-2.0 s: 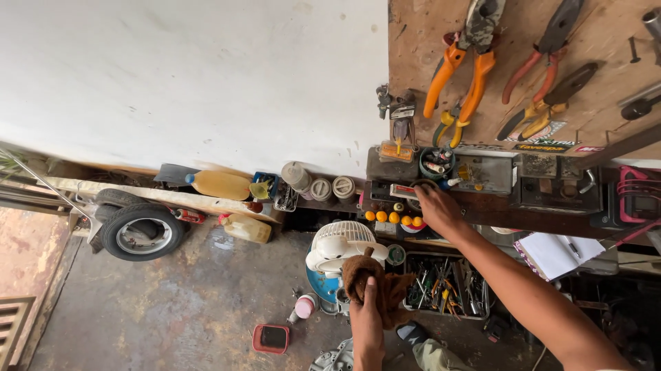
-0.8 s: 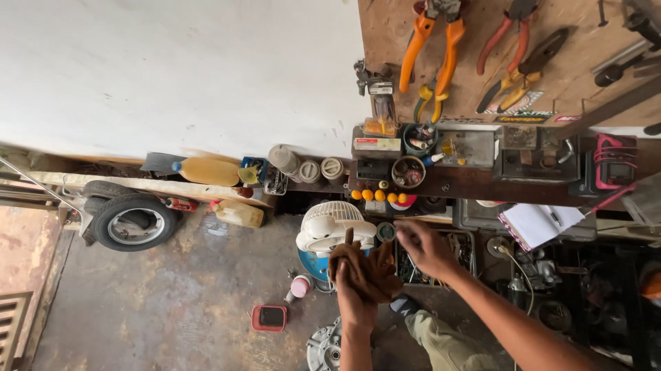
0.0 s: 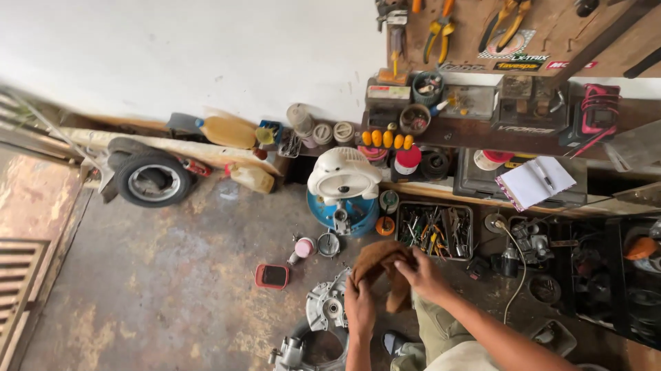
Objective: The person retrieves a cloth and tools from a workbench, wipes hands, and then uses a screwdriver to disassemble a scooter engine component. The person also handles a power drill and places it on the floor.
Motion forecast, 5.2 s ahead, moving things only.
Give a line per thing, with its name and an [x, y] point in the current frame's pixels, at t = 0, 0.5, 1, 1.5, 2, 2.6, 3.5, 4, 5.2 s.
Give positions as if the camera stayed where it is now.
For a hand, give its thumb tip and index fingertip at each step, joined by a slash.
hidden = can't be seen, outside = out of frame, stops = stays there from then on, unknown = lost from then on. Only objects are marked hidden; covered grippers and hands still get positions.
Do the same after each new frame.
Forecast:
brown cloth: [382, 263] [367, 322] [381, 321] [423, 328] [442, 314] [421, 277] [386, 251] [377, 243] [436, 238]
silver carburetor: [341, 218] [341, 218] [341, 218] [341, 218] [341, 218] [341, 215] [336, 267] [329, 276] [401, 282]
small screwdriver with red end: hidden hidden hidden [357, 207] [357, 207] [357, 207] [357, 207] [375, 212] [429, 217]
carburetor cap with coil spring: hidden hidden hidden hidden hidden [340, 198] [326, 252] [323, 264] [392, 268]
left hand: [365, 282]/[367, 275] [343, 347]/[337, 338] [384, 343]/[370, 320] [413, 339]/[408, 343] [410, 299]/[397, 299] [358, 227]/[329, 223] [349, 277]/[334, 276] [346, 289]/[336, 282] [411, 289]/[399, 279]
right hand: [396, 265]/[399, 258] [398, 317]/[401, 307] [383, 336]/[381, 328] [421, 323]/[434, 325] [448, 302]/[445, 301] [423, 280]/[433, 276] [360, 221]/[369, 211] [375, 218]/[380, 216] [431, 224]/[434, 219]

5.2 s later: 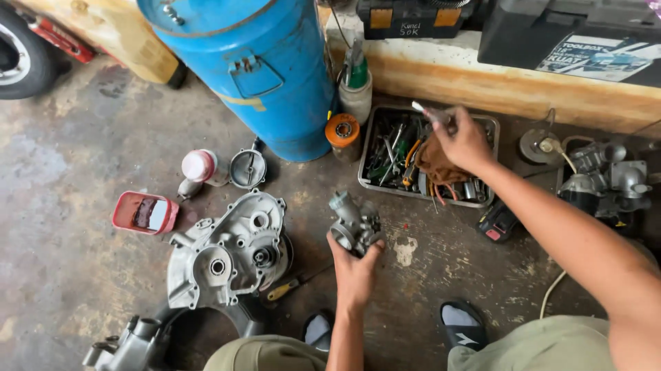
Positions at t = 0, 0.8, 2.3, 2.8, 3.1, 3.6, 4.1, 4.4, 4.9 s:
brown cloth: [442, 167] [477, 236] stops
silver carburetor: [353, 228] [376, 290] [400, 322] [394, 337] [392, 357] [393, 368] [399, 368] [369, 326] [401, 365]
small screwdriver with red end: [434, 115] [513, 195] [437, 263] [419, 275] [420, 282] [427, 291] [430, 285] [431, 229] [398, 251]
carburetor cap with coil spring: [340, 200] [379, 229] hidden hidden hidden hidden hidden [370, 266] [400, 278]
left hand: [377, 250]/[354, 228] [417, 318]/[366, 273] [415, 334]/[375, 270] [415, 350]/[374, 283] [413, 368]/[377, 297] outside/[390, 307] outside/[407, 314] [385, 336]/[382, 309] outside/[393, 282]
right hand: [436, 130]/[443, 122] [495, 214]/[492, 205] [409, 282]/[413, 266] [395, 293]/[408, 279] [394, 302]/[402, 287] [399, 304]/[406, 295] [407, 298]/[411, 290] [424, 235]/[402, 226] [406, 283]/[389, 265]

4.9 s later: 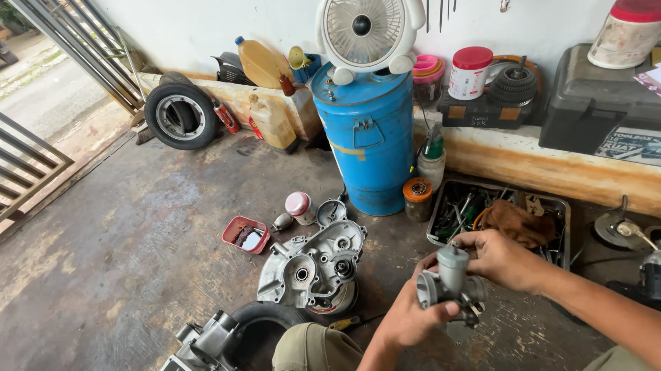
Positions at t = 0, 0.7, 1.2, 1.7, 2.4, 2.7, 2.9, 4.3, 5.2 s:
silver carburetor: [450, 288] [455, 289] [459, 299] [463, 306] [462, 304] [458, 295] [450, 293] [443, 291] [441, 290]
small screwdriver with red end: [453, 245] [416, 261] [424, 265] [431, 269] [437, 269] [423, 263] [417, 261] [412, 259] [408, 260]
carburetor cap with coil spring: [453, 255] hidden hidden hidden hidden [482, 262] [473, 260] [463, 258] [462, 255]
left hand: [454, 308]/[448, 257] [468, 312]/[435, 268] [474, 319]/[443, 269] [476, 332]/[450, 277] [477, 336]/[465, 307] [466, 324]/[449, 270] [464, 318]/[444, 269] [455, 316]/[429, 265] [455, 314]/[427, 264]
right hand: [458, 272]/[445, 259] [452, 245]/[478, 275] [454, 255]/[468, 275] [464, 265]/[484, 283] [476, 273]/[482, 283] [474, 272]/[485, 269] [472, 277]/[468, 260] [461, 270]/[462, 261] [459, 269]/[455, 256]

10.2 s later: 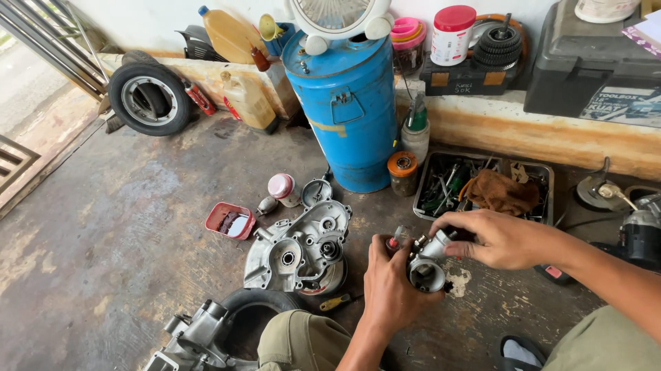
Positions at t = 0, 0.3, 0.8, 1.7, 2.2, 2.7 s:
silver carburetor: [428, 268] [425, 267] [423, 267] [418, 263] stops
small screwdriver with red end: [396, 240] [392, 238] [390, 240] [381, 243] [373, 245] [370, 250]
carburetor cap with coil spring: [447, 235] [446, 232] [444, 230] [465, 208] [464, 221] [511, 201]
left hand: [438, 292]/[410, 240] [437, 291]/[412, 240] [435, 287]/[408, 241] [448, 283]/[410, 228] [444, 280]/[405, 228] [447, 285]/[407, 230]
right hand: [443, 249]/[439, 239] [439, 247]/[440, 240] [440, 246]/[434, 233] [469, 215]/[458, 196] [453, 246]/[444, 218] [514, 201]/[503, 191]

